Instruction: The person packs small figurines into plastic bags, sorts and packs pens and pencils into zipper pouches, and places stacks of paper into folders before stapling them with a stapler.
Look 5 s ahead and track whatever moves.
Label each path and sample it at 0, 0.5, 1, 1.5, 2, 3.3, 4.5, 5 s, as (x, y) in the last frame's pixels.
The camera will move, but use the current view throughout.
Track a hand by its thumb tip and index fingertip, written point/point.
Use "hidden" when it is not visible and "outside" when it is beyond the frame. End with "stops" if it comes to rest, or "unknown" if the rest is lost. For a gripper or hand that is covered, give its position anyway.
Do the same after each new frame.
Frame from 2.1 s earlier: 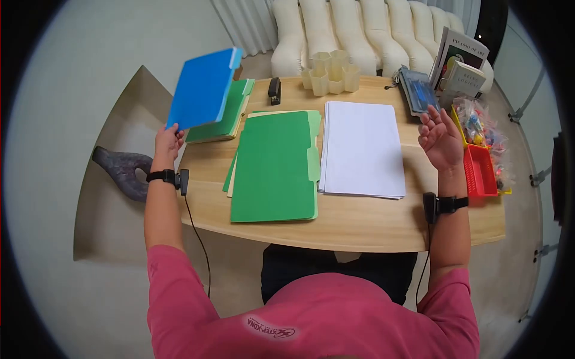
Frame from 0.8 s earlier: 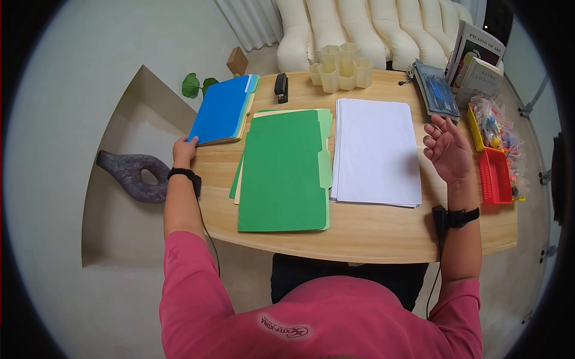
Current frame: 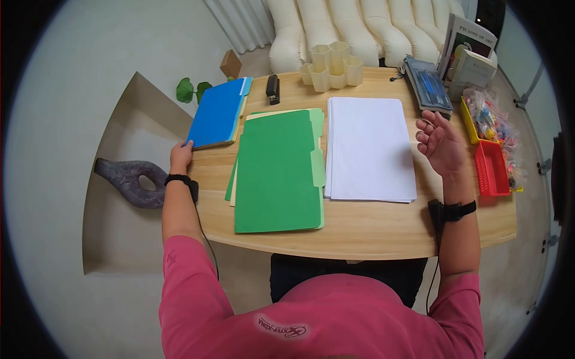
stack of white paper: (370, 148) (370, 148) (370, 148) (372, 148) (372, 147) (394, 103) (382, 102) (406, 95)
left hand: (190, 140)/(184, 142) (302, 155)/(303, 139) (339, 140)/(332, 132) (344, 141)/(336, 139) (346, 144)/(335, 136) (374, 114)/(373, 98) (347, 128)/(345, 112) (310, 238)/(301, 194)
right hand: (439, 113)/(426, 114) (419, 129)/(416, 132) (420, 130)/(415, 136) (419, 131)/(415, 137) (419, 131)/(414, 137) (433, 116)/(432, 101) (424, 122)/(418, 109) (438, 116)/(433, 106)

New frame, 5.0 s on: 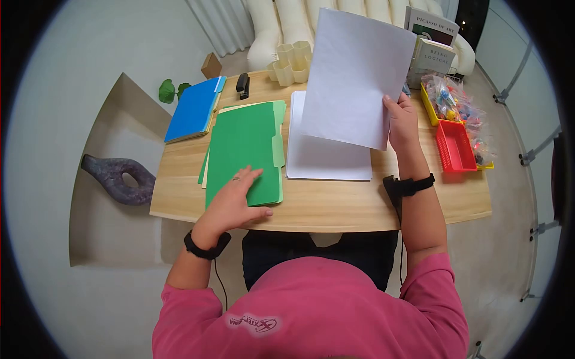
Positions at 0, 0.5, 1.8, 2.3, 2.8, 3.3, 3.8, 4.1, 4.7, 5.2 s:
green folder with middle tab: (245, 153) (239, 154) (176, 176) (174, 177) (173, 179) (177, 174) (178, 167) stops
stack of white paper: (357, 81) (351, 84) (249, 159) (248, 161) (241, 166) (239, 166) (239, 163) (239, 162) (236, 166) (235, 166)
black stapler: (243, 85) (243, 85) (243, 85) (243, 85) (243, 85) (243, 85) (243, 90) (232, 80) (212, 109) (208, 113)
left hand: (268, 209)/(259, 169) (256, 193)/(253, 178) (188, 199)/(189, 194) stops
right hand: (385, 96)/(381, 88) (381, 98)/(376, 90) (266, 154)/(268, 153) (265, 156)/(267, 155) (252, 161)/(263, 160) (248, 115)/(268, 114) (231, 83)/(242, 80) (225, 80)/(233, 79) (198, 103)/(209, 105) (195, 107)/(207, 110)

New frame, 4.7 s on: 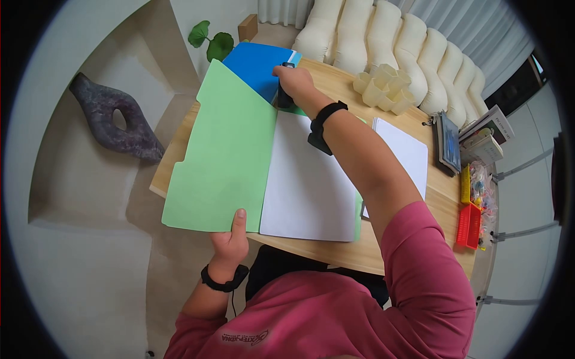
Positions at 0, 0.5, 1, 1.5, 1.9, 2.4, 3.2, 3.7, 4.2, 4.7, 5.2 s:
green folder with middle tab: (245, 162) (245, 161) (247, 161) (247, 159) (250, 161) (331, 182) (329, 202) (400, 256) (432, 211) (261, 36) (254, 70)
stack of white paper: (308, 180) (307, 180) (312, 176) (314, 175) (317, 179) (337, 243) hidden hidden hidden hidden hidden
black stapler: (286, 88) (282, 92) (320, 79) (329, 87) stops
left hand: (240, 211)/(237, 195) (240, 211)/(237, 196) (240, 212)/(238, 196) (241, 212)/(238, 196) (241, 212)/(239, 196) (302, 237)/(275, 197) (283, 246)/(283, 227) (346, 258)/(354, 243) (343, 260)/(346, 241) (204, 86)/(203, 87) (208, 84)/(208, 86)
right hand: (273, 72)/(281, 80) (269, 76)/(277, 85) (316, 63)/(319, 72) (327, 74)/(330, 76) (322, 66)/(333, 74) (401, 161)/(384, 167) (370, 258)/(393, 221) (421, 266)/(432, 254) (428, 253)/(433, 239) (444, 238)/(441, 236) (443, 237)/(439, 238)

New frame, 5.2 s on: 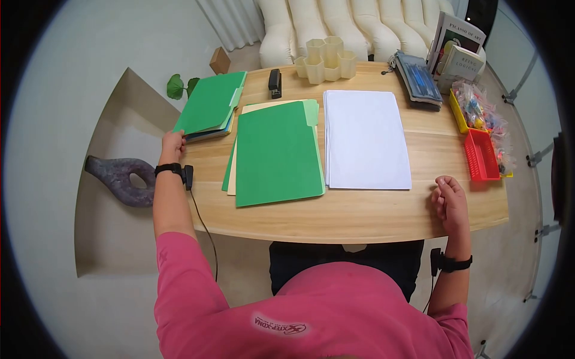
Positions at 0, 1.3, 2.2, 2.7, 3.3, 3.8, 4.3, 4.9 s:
stack of white paper: (367, 139) (367, 137) (373, 138) (377, 137) (378, 139) (381, 109) (386, 114) (418, 101)
left hand: (182, 129)/(183, 131) (349, 143)/(329, 128) (353, 151)/(338, 140) (349, 144)/(341, 130) (356, 142)/(338, 117) (356, 117)/(357, 102) (351, 117)/(350, 102) (329, 183)/(316, 140)
right hand: (441, 178)/(439, 181) (398, 150)/(407, 150) (403, 152)/(403, 152) (405, 152)/(403, 150) (405, 153)/(404, 149) (412, 134)/(430, 117) (424, 123)/(420, 108) (449, 134)/(444, 124)

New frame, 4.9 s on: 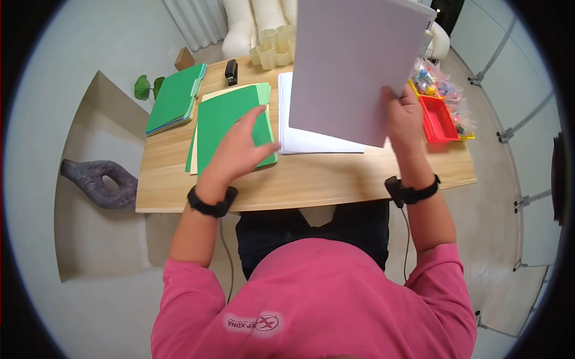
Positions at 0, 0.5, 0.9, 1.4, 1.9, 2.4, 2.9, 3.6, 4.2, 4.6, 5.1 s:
black stapler: (231, 72) (231, 72) (231, 72) (231, 72) (231, 72) (231, 72) (231, 72) (231, 72) (231, 76) (229, 69) (208, 89)
green folder with top tab: (229, 126) (230, 145) (231, 147) (195, 146) (191, 150) (188, 151) (190, 152) (187, 150) (183, 152) stops
stack of white paper: (355, 67) (360, 85) (343, 90) (258, 128) (246, 137) (245, 134) (247, 135) (236, 138) (224, 134) (217, 134) (215, 134)
left hand: (277, 145)/(263, 109) (239, 196)/(233, 165) (210, 165)/(213, 163) (181, 174)/(176, 166) (192, 176)/(191, 170) stops
right hand: (386, 89)/(381, 82) (392, 105)/(388, 94) (380, 104)/(374, 97) (282, 120)/(283, 120) (267, 128)/(270, 128) (266, 126)/(270, 125) (269, 126)/(274, 123) (268, 111)/(283, 103) (216, 68)/(229, 65) (218, 65)/(229, 64) (191, 83)/(202, 84)

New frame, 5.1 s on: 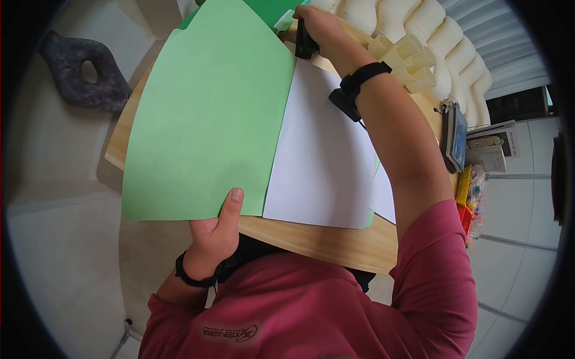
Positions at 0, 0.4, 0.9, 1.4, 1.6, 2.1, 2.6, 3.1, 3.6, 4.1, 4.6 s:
black stapler: (305, 37) (307, 38) (336, 39) (342, 48) (353, 44) (353, 44) (353, 44) (353, 44) (353, 44) (353, 44) hidden
green folder with top tab: (234, 126) (235, 126) (235, 125) (242, 120) (248, 122) (364, 174) (357, 185) (352, 164) (376, 258) (379, 235) (433, 197)
stack of white paper: (321, 148) (321, 149) (323, 148) (336, 152) (341, 157) (393, 213) hidden hidden hidden hidden hidden
left hand: (235, 190)/(237, 176) (237, 190)/(237, 175) (238, 192)/(238, 174) (239, 193)/(239, 172) (239, 193)/(239, 171) (326, 288)/(308, 210) (297, 223)/(264, 178) (266, 245)/(271, 227) (320, 255)/(333, 240) (320, 255)/(331, 239) (321, 249)/(321, 242)
right hand: (293, 13)/(299, 24) (286, 19)/(296, 25) (329, 15)/(337, 25) (348, 28)/(350, 34) (352, 18)/(357, 30) (426, 143)/(418, 146) (374, 250)/(392, 225) (382, 265)/(409, 227) (408, 275)/(425, 261) (401, 270)/(408, 260) (407, 280)/(414, 259)

